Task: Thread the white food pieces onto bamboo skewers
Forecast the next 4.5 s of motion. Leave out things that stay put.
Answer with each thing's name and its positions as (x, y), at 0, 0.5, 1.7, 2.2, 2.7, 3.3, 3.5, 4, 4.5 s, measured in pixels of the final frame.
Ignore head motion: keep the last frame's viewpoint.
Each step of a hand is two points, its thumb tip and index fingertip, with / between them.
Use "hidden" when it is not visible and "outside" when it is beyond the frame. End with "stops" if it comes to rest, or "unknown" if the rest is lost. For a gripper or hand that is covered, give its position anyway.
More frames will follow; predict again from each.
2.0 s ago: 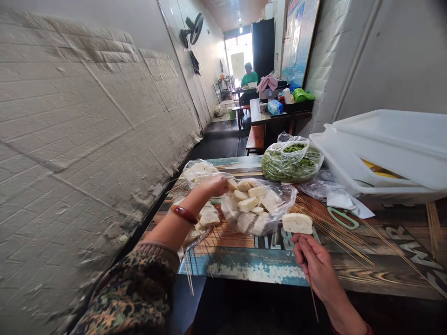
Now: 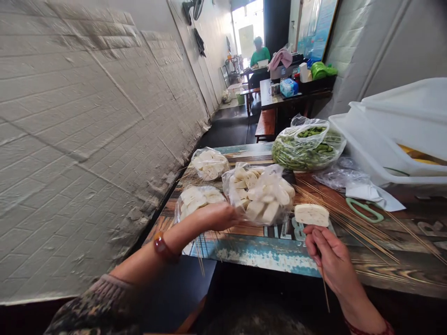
rounded white food slice: hidden hidden hidden hidden hidden hidden hidden (228, 185) (217, 193)

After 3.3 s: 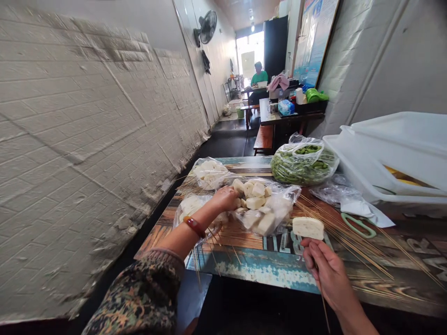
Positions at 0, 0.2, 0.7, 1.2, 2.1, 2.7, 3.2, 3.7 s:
bamboo skewer with white slice: (309, 231) (309, 230) (308, 230) (305, 232) (240, 266) stops
rounded white food slice: hidden hidden (231, 195) (223, 202) (214, 227) (212, 232) (212, 236) (216, 243)
left hand: (238, 205)/(238, 204) (235, 207)/(238, 202) (232, 195)/(230, 191) (224, 191)/(229, 192) (213, 226)/(216, 219) (209, 229)/(216, 224) (211, 234)/(218, 224) (215, 242)/(222, 229)
right hand: (309, 243)/(301, 245) (309, 243)/(301, 245) (308, 243)/(301, 244) (306, 247)/(299, 247) (241, 285)/(237, 292) (238, 283)/(236, 295) (241, 284)/(238, 295) (242, 285)/(245, 310)

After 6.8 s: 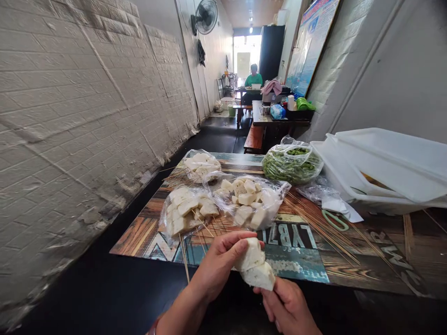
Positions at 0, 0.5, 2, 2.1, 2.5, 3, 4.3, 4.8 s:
bamboo skewer with white slice: (260, 276) (285, 191) (280, 187) (282, 188) (282, 196) (281, 198) (260, 217) (260, 218)
rounded white food slice: (249, 254) (277, 175) (270, 173) (274, 173) (270, 182) (271, 183) (245, 208) (245, 209)
small white food slice: hidden hidden (231, 193) (230, 187) (242, 182) (233, 188) (231, 192) (230, 192)
left hand: (249, 241)/(257, 237) (235, 213)/(238, 203) (234, 195)/(234, 192) (233, 191)/(231, 185) (242, 185)/(240, 179) (230, 181)/(234, 189) (232, 191)/(230, 187) (231, 189)/(232, 186)
right hand: (262, 289)/(253, 302) (288, 197)/(284, 207) (285, 193)/(276, 204) (285, 194)/(278, 203) (287, 202)/(278, 215) (286, 205)/(279, 214) (267, 222)/(262, 235) (267, 222)/(262, 237)

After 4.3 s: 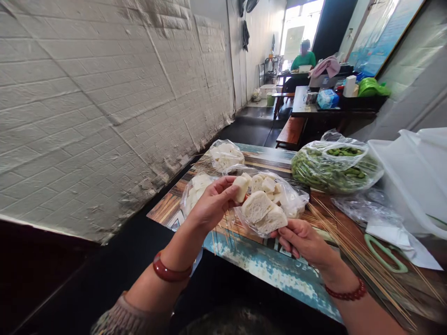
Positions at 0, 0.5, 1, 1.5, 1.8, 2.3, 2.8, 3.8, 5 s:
bamboo skewer with white slice: (272, 221) (271, 221) (272, 221) (270, 222) (269, 222) (268, 222) (268, 222) (271, 220) (259, 213)
rounded white food slice: (256, 207) (256, 208) (256, 207) (254, 209) (254, 208) (254, 208) (255, 210) (259, 207) (247, 201)
small white food slice: (240, 188) (240, 188) (240, 187) (241, 191) (242, 192) (243, 193) (246, 196) (249, 191) (236, 188)
left hand: (240, 187)/(241, 182) (240, 185)/(244, 181) (241, 184)/(244, 179) (244, 190)/(248, 188) (246, 193)/(251, 189) (248, 195)/(253, 190) (250, 198)/(254, 189) (252, 194)/(251, 189) (250, 200)/(251, 189)
right hand: (277, 228)/(271, 240) (277, 229)/(271, 242) (277, 229)/(270, 242) (275, 229)/(271, 242) (275, 229)/(271, 242) (272, 230)/(268, 243) (272, 231)/(269, 243) (274, 226)/(268, 239) (270, 231)/(264, 233)

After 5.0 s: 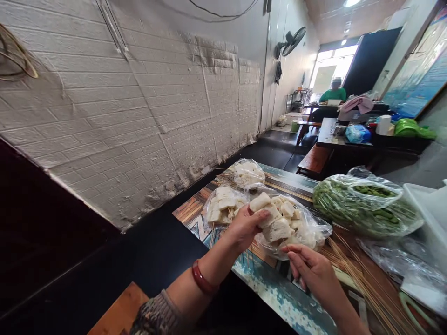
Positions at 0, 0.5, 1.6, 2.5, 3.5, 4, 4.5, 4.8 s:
bamboo skewer with white slice: (278, 232) (278, 236) (285, 236) (287, 255) (239, 230) (232, 211) (234, 203) (233, 204)
rounded white food slice: (269, 216) (270, 217) (275, 219) (276, 231) (231, 213) (228, 199) (232, 192) (233, 194)
small white food slice: (260, 202) (261, 202) (268, 203) (274, 214) (227, 201) hidden hidden hidden
left hand: (275, 214)/(275, 206) (274, 216)/(276, 209) (269, 206)/(278, 205) (265, 240)/(273, 228) (238, 183)/(239, 188) (238, 179)/(238, 185) (240, 181)/(238, 187) (242, 185)/(247, 190)
right hand: (287, 251)/(280, 253) (288, 249)/(278, 254) (291, 245)/(283, 252) (294, 283)/(288, 275) (241, 238)/(239, 248) (231, 219)/(231, 226) (232, 209)/(233, 216) (230, 213)/(232, 219)

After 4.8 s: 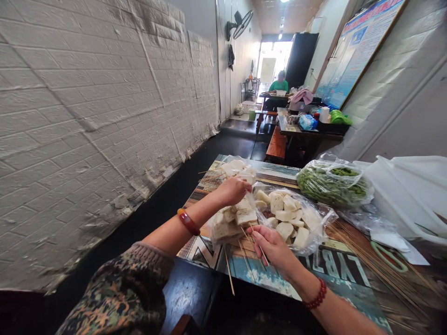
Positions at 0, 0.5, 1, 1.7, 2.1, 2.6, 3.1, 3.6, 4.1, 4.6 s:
bamboo skewer with white slice: (246, 217) (246, 225) (246, 228) (247, 231) (247, 231) (244, 227) (244, 243) (244, 234) (237, 235) (240, 234)
rounded white food slice: (243, 206) hidden hidden (244, 219) (244, 219) (240, 216) (241, 230) (237, 221) stops
left hand: (244, 191)/(250, 195) (258, 207)/(258, 213) (254, 223)/(257, 222) (215, 202)/(217, 207) (207, 204)/(210, 208) (216, 205)/(216, 195) (212, 196)/(215, 200) (212, 185)/(214, 189) (215, 196)/(215, 195) (225, 216)/(222, 199)
right hand: (250, 230)/(247, 233) (247, 225)/(246, 235) (257, 221)/(255, 221) (258, 213)/(260, 209) (259, 210)/(258, 208) (246, 264)/(245, 270) (233, 275)/(237, 284) (234, 274)/(237, 283) (212, 275)/(212, 279) (249, 251)/(244, 247)

